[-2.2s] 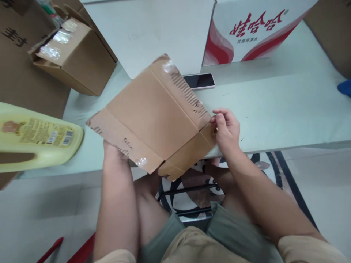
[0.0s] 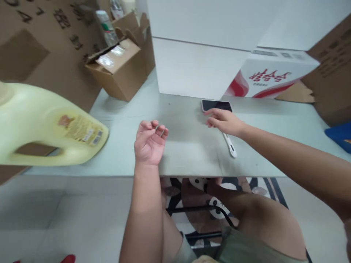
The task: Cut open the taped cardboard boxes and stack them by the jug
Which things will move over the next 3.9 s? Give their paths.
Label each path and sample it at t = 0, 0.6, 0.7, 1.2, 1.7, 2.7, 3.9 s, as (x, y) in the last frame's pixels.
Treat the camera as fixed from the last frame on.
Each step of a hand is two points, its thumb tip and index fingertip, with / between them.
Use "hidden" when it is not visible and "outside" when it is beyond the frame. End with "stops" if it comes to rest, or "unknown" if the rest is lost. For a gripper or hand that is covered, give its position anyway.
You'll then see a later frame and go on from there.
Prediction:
taped brown cardboard box: (118, 69) (121, 72) (126, 71) (189, 134) (198, 147) (201, 150) (189, 102)
left hand: (158, 131)/(148, 131) (127, 132)/(121, 135) (127, 132)/(122, 133) (124, 129)/(124, 118) (173, 118)/(176, 128) (187, 120)/(184, 122) (171, 121)/(176, 127)
right hand: (209, 121)/(203, 117) (114, 94)/(113, 72) (121, 95)/(125, 74) (218, 161)/(222, 138) (235, 159)/(238, 141) (238, 169)/(236, 163) (247, 167)/(228, 146)

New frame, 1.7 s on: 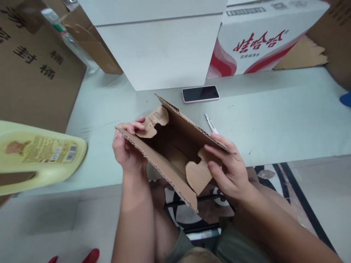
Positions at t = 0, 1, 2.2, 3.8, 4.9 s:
taped brown cardboard box: (173, 150) (178, 152) (157, 99) (177, 145) (176, 141)
left hand: (117, 129)/(133, 138) (141, 127)/(146, 127) (132, 128)/(146, 131) unknown
right hand: (210, 161)/(204, 143) (212, 174)/(205, 169) (221, 171)/(201, 146) (212, 166)/(208, 158) (211, 166)/(207, 155)

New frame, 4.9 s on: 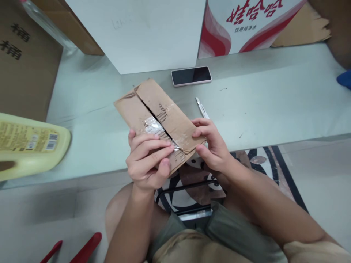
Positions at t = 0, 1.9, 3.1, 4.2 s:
taped brown cardboard box: (160, 126) (159, 129) (162, 128) (129, 110)
white utility knife: (202, 110) (226, 209) (274, 171) (219, 123)
left hand: (165, 158)/(177, 151) (162, 158)/(160, 154) (163, 157)/(164, 151) unknown
right hand: (194, 148)/(191, 138) (206, 198)/(195, 191) (255, 163)/(249, 152) (176, 143)/(173, 126)

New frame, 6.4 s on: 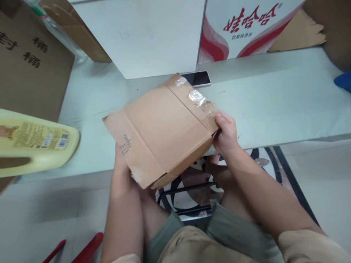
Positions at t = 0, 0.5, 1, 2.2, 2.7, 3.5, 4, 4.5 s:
taped brown cardboard box: (165, 131) (154, 123) (162, 146) (323, 20) outside (298, 36) stops
taped brown cardboard box with notched flaps: (82, 33) (82, 33) (82, 33) (82, 33) (82, 33) (82, 33) (31, 44) (11, 73)
right hand: (215, 113)/(208, 119) (222, 112)/(208, 121) (199, 125)/(202, 112) (283, 111)/(279, 119) (339, 54)/(345, 54) (226, 93)/(222, 84) (82, 75)/(67, 63) (74, 76)/(76, 78)

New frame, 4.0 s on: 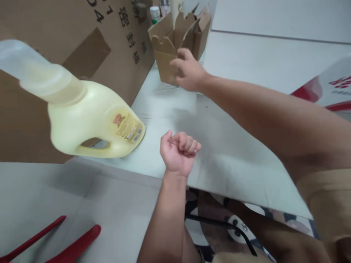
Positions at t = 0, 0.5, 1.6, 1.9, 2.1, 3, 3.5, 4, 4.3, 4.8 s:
taped brown cardboard box with notched flaps: (174, 50) (175, 74) hidden hidden hidden outside hidden hidden outside outside
white utility knife: (301, 172) (301, 172) (301, 172) (301, 172) (301, 172) (301, 172) (301, 172) (301, 172) (297, 167) outside
left hand: (167, 130)/(176, 152) (153, 137)/(163, 140) (262, 142)/(248, 129) (249, 142)/(252, 138) (246, 141)/(251, 139) (218, 129)/(219, 133) (259, 162)/(243, 174) unknown
right hand: (178, 80)/(171, 67) (191, 84)/(187, 85) outside/(335, 187) outside/(326, 185) outside/(319, 182) (301, 188)/(277, 154) (347, 198)/(325, 170) (329, 214)/(308, 190) (297, 176)/(296, 163) outside

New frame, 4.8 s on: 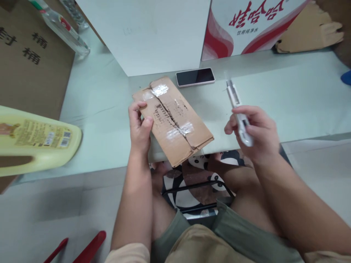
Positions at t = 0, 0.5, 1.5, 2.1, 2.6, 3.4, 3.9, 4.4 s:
taped brown cardboard box with notched flaps: (173, 122) (173, 121) (178, 123) (172, 115) (172, 111) (183, 109) (181, 112) (165, 115)
white utility knife: (239, 113) (229, 158) (244, 116) (227, 117) stops
left hand: (152, 119)/(144, 106) (153, 117)/(146, 106) (156, 117)/(150, 105) (146, 113)/(142, 109) (124, 112)/(134, 112) (135, 116)/(154, 115) (142, 121)/(138, 118) (123, 111)/(130, 114)
right hand: (247, 126)/(231, 113) (224, 165)/(215, 157) (230, 121)/(234, 111) (205, 137)/(200, 128) (216, 139)/(211, 104) (204, 126)/(212, 128) (223, 117)/(217, 121) (231, 112)/(225, 104)

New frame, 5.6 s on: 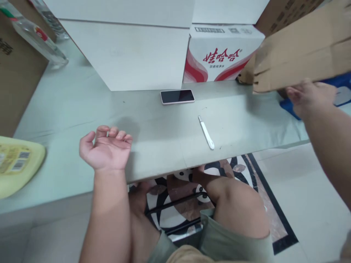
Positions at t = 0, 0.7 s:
taped brown cardboard box with notched flaps: (281, 82) (248, 70)
left hand: (92, 130)/(101, 133) (59, 146)/(69, 148)

